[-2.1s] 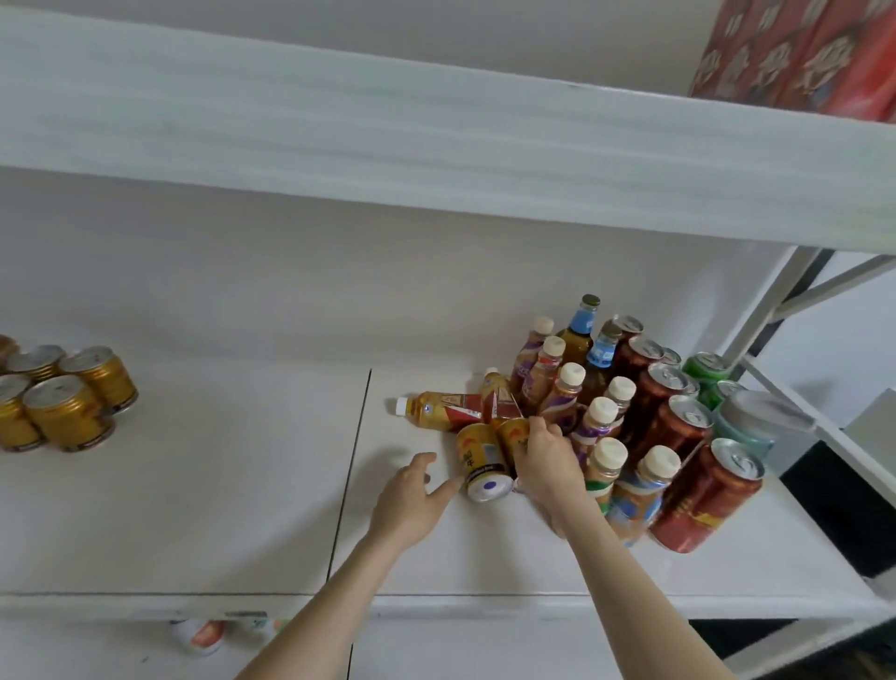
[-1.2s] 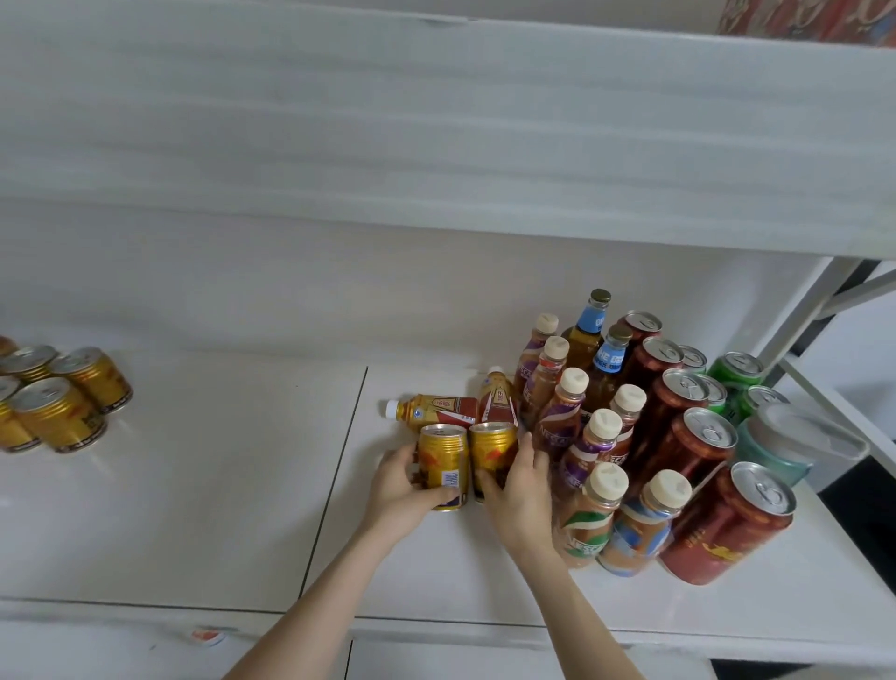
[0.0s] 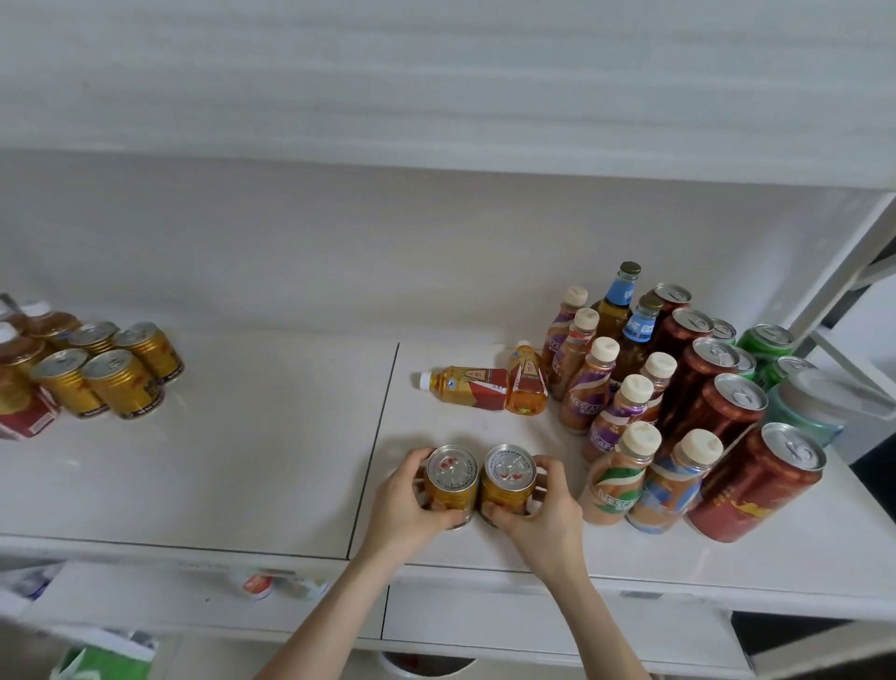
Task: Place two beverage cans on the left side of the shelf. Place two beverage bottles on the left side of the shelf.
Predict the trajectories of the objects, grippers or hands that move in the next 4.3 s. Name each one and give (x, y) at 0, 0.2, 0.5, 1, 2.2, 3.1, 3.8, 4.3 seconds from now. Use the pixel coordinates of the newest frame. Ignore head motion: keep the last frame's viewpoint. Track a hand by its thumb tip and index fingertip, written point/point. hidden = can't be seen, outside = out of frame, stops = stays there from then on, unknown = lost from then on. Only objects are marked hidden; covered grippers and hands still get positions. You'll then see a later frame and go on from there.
gold beverage can: (451, 484) (420, 493) (333, 502) (179, 499) (35, 427) stops
gold beverage can: (507, 482) (482, 485) (402, 493) (258, 489) (104, 426) (100, 419) stops
left hand: (468, 521)/(444, 457) (438, 533)/(416, 468) (348, 544)/(331, 476) (184, 541)/(180, 471) (33, 454)/(27, 419) (23, 446)/(36, 409) (41, 525)/(53, 471) (203, 553)/(206, 486)
right hand: (482, 509)/(522, 467) (454, 516)/(495, 471) (370, 526)/(411, 478) (212, 519)/(261, 471) (55, 445)/(108, 405) (47, 442)/(112, 401) (130, 501)/(179, 446) (274, 521)/(312, 460)

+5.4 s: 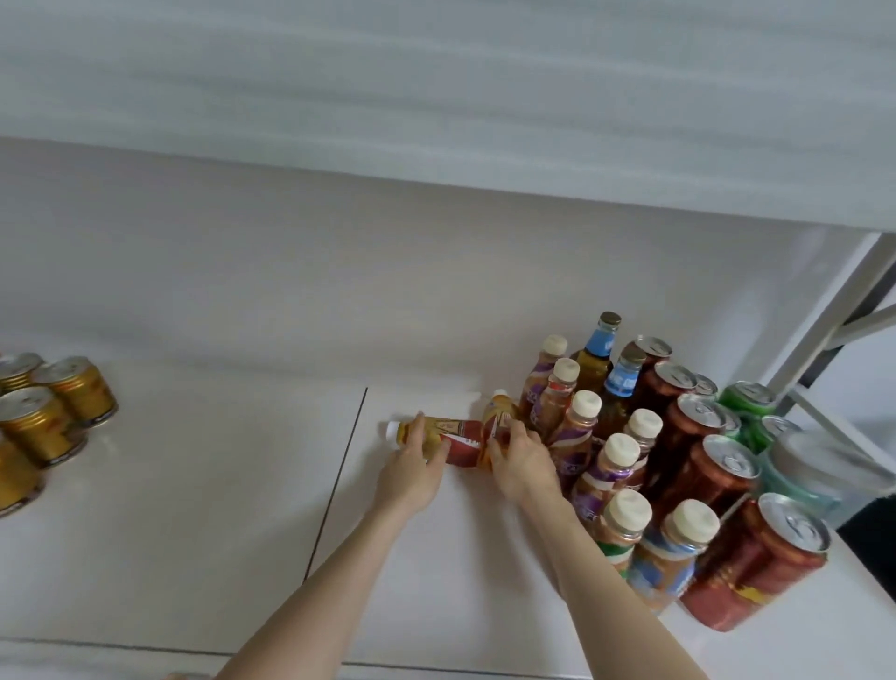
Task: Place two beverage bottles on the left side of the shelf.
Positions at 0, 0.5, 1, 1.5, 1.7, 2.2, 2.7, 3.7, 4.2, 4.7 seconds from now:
amber tea bottle with white cap: (440, 439) (441, 436) (404, 464) (399, 491) (402, 497) (322, 538) (122, 572) outside outside outside
amber tea bottle with white cap: (497, 426) (496, 418) (479, 451) (491, 493) (492, 495) (422, 537) (245, 552) outside outside outside
left hand: (445, 441)/(421, 412) (443, 416)/(420, 412) (413, 470)/(418, 410) (417, 522)/(389, 457) (412, 527)/(395, 472) (324, 575)/(311, 512) (114, 616)/(111, 537) outside outside outside
right hand: (491, 437)/(508, 424) (493, 423)/(515, 414) (472, 487)/(504, 446) (465, 518)/(505, 475) (468, 514)/(498, 477) (386, 572)/(424, 521) (181, 595)/(243, 531) outside outside outside

